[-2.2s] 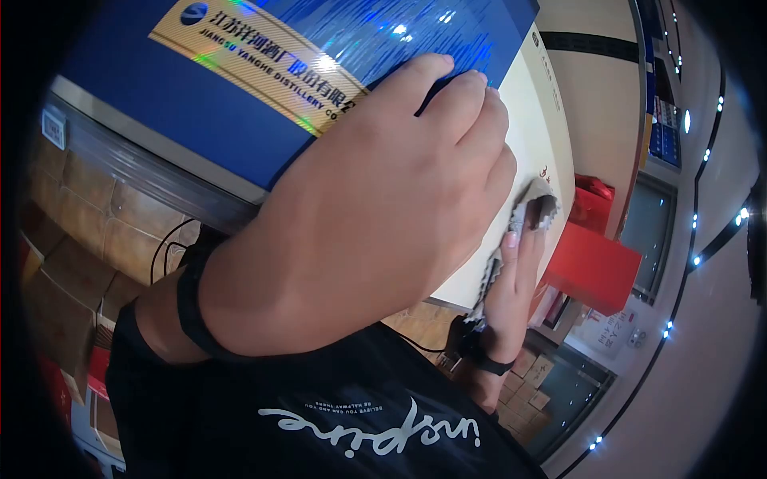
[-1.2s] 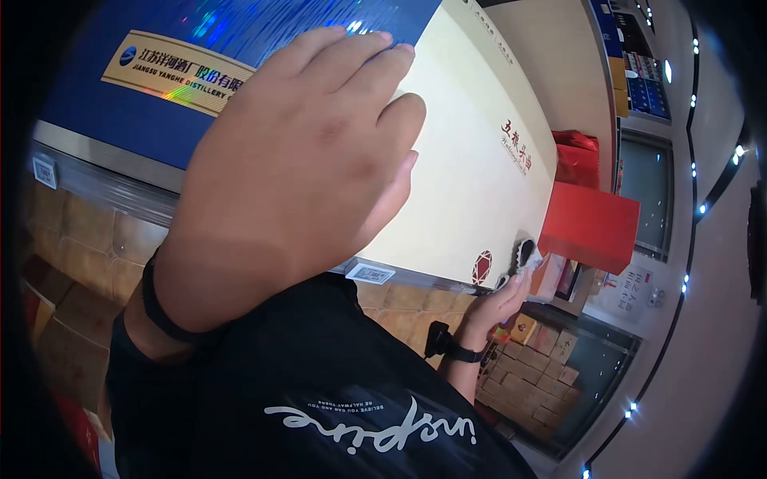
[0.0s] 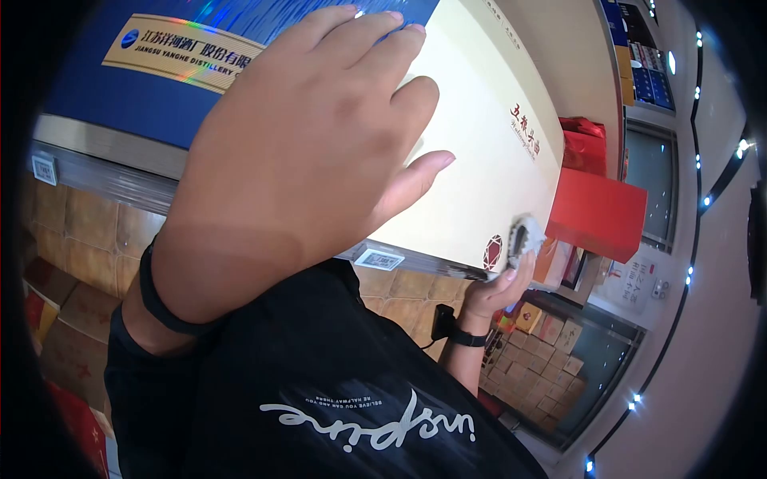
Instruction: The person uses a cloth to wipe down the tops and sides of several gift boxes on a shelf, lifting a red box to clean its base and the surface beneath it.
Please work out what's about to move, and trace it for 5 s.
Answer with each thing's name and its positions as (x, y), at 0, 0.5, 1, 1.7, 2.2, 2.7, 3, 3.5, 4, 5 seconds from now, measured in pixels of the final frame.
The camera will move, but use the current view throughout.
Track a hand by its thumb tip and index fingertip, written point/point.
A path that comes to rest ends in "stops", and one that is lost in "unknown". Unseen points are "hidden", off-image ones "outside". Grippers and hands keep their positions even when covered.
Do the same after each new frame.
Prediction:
gray cleaning cloth: (523, 239) (502, 221) (441, 195) (519, 275) (493, 281) (508, 287) (522, 293) (503, 275) (508, 285) (521, 293)
left hand: (425, 147)/(423, 80) (387, 112)/(391, 63) (411, 138)/(425, 82) (456, 253)/(495, 215) (454, 251)/(514, 213) (463, 252)/(517, 212) (468, 258)/(515, 209) (469, 260)/(515, 207) (464, 255)/(511, 203) (465, 256)/(509, 201)
right hand: (509, 268)/(522, 244) (481, 259)/(496, 235) (413, 241)/(427, 206) (529, 286)/(530, 270) (528, 272)/(522, 252) (535, 276)/(510, 261) (539, 269)/(553, 265) (528, 261)/(520, 244) (518, 254)/(553, 256) (549, 280)/(546, 249)

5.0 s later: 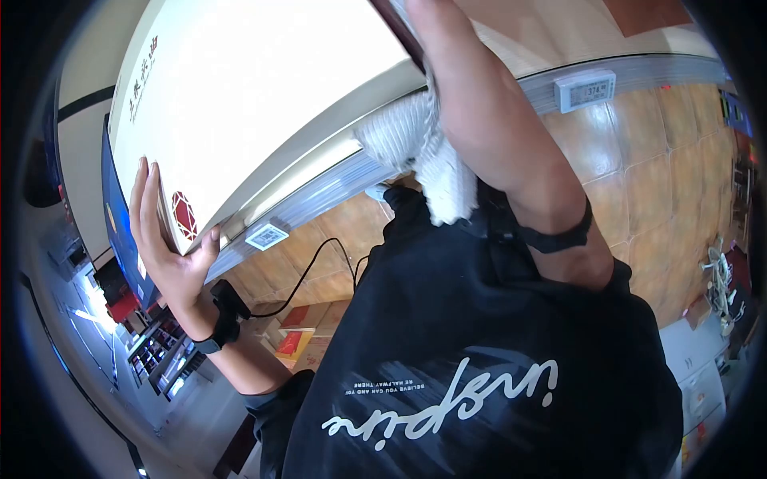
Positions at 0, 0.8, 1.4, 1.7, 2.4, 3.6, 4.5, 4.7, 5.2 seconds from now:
gray cleaning cloth: (419, 146) (415, 142) (417, 149) (441, 136) (331, 193) (207, 261) hidden hidden hidden
left hand: (222, 220)/(155, 164) (222, 220)/(153, 163) (222, 218)/(154, 165) (225, 220)/(156, 166) (143, 263)/(142, 243) (159, 284)/(149, 263) (149, 313)/(155, 281) (145, 313)/(155, 277) (153, 307)/(160, 272)
right hand: outside (463, 14)/outside (412, 33)/outside (392, 162)/(423, 82) (297, 183)/(321, 134) (235, 258)/(231, 240) (214, 293)/(195, 276) (215, 286)/(198, 269) (207, 289)/(193, 267)

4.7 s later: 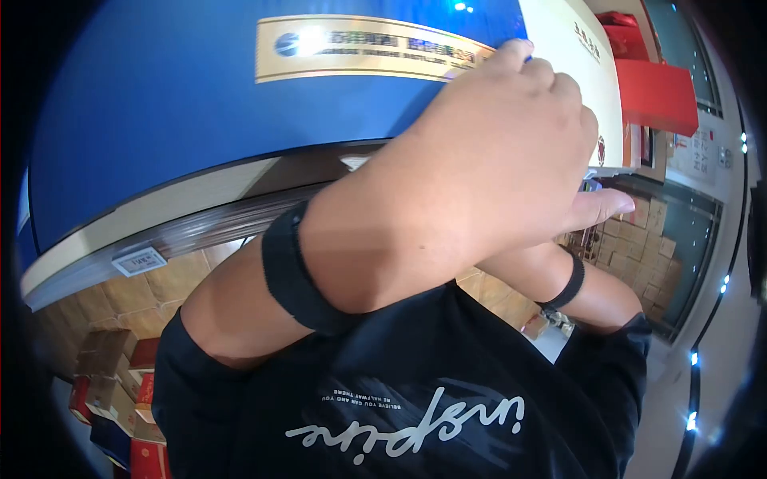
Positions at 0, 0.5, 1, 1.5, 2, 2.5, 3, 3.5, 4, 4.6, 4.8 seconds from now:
gray cleaning cloth: hidden hidden (452, 297) (538, 244) (549, 175) (550, 137) (611, 158) (612, 143) (582, 140) (566, 137) (597, 148)
left hand: (605, 199)/(550, 143) (587, 193)/(538, 141) (559, 183)/(523, 147) (565, 186)/(545, 130) (567, 192)/(551, 107) (571, 199)/(563, 90) (571, 185)/(532, 82) (548, 185)/(533, 80) (549, 195)/(561, 100) (537, 193)/(570, 112) unknown
right hand: (447, 217)/(434, 175) (467, 214)/(461, 166) (463, 260)/(442, 239) (613, 246)/(599, 220) (533, 247)/(518, 187) (500, 175)/(523, 151) (614, 161)/(620, 144) (615, 165)/(603, 136) (573, 159)/(557, 144) (539, 159)/(544, 132) (597, 162)/(595, 135)

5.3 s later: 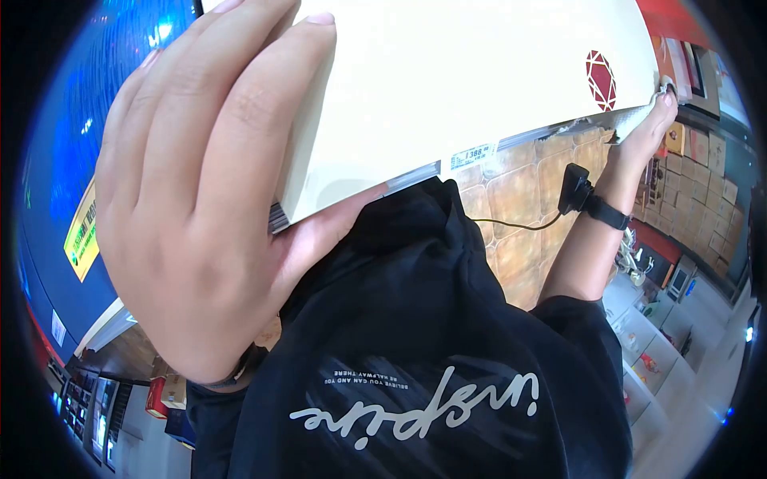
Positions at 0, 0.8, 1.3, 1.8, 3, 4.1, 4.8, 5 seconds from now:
gray cleaning cloth: (641, 110) (520, 135) (407, 179) (416, 168) (575, 114) (516, 44) (483, 48) (491, 64)
left hand: (306, 180)/(316, 33) (326, 158)/(344, 28) (334, 213)/(365, 64) (333, 209)/(360, 73) (332, 165)/(338, 43) (293, 202)/(146, 19) (337, 123)/outside (336, 129)/outside
right hand: (667, 97)/(658, 77) (584, 112)/(560, 70) (284, 302)/(316, 241) (397, 217)/(416, 192) (576, 115)/(597, 102) (534, 98)/outside (494, 143)/outside (499, 156)/(528, 7)

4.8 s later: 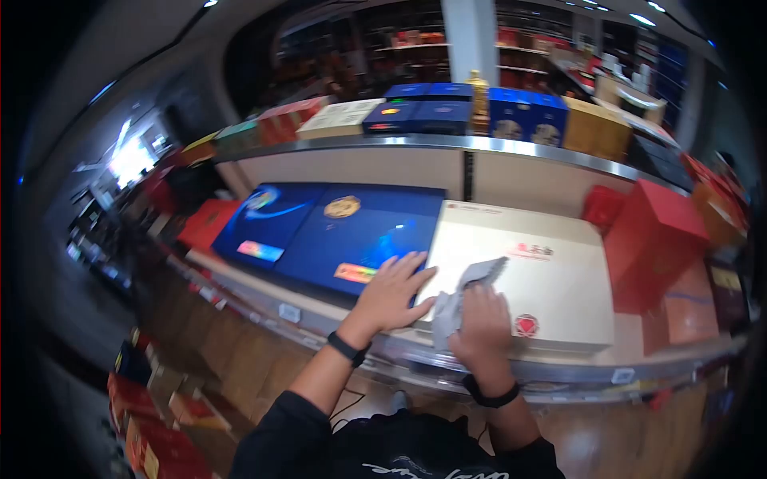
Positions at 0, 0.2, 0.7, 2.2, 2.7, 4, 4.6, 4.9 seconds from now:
gray cleaning cloth: (461, 299) (458, 300) (457, 306) (411, 277) (366, 253) (304, 257) (360, 274) (397, 287)
left hand: (432, 301)/(433, 267) (431, 301)/(431, 268) (427, 299)/(432, 268) (299, 278)/(301, 246) (286, 277)/(290, 239) (264, 284)/(286, 238) (283, 267)/(291, 244) (283, 272)/(292, 246)
right hand: (462, 326)/(471, 290) (459, 326)/(467, 290) (462, 327)/(468, 292) (412, 265)/(427, 252) (356, 262)/(367, 264) (298, 273)/(305, 256) (354, 287)/(362, 274) (389, 297)/(403, 288)

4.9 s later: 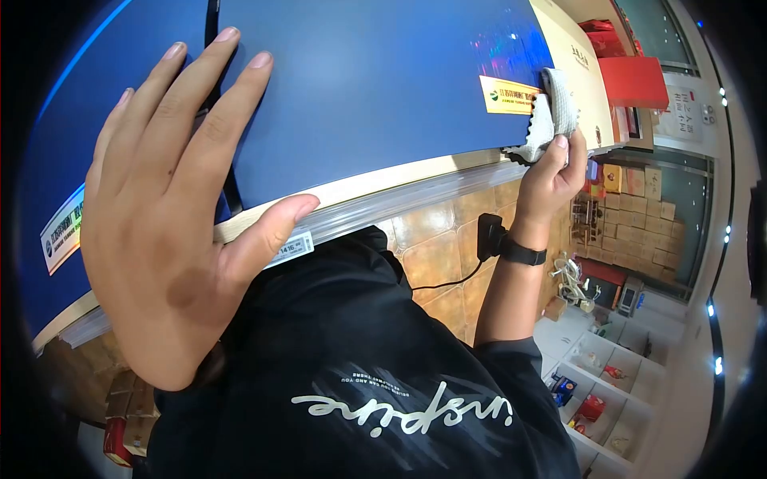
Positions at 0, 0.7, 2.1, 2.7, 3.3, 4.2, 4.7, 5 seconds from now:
gray cleaning cloth: (549, 114) (513, 101) (550, 114) (517, 82) (317, 77) (541, 84) (537, 44) outside
left hand: (238, 191)/(244, 71) (271, 191)/(266, 74) (261, 181)/(235, 58) (299, 206)/(248, 45) (331, 270)/(223, 42) (261, 219)/(248, 81) (266, 202)/(258, 79) (273, 184)/(255, 86)
right hand: (558, 136)/(560, 117) (515, 130)/(524, 109) (551, 130)/(558, 116) (512, 107)/(539, 77) (242, 240)/(240, 106) (536, 107)/(550, 67) (530, 55)/(550, 47) (506, 2)/(528, 1)

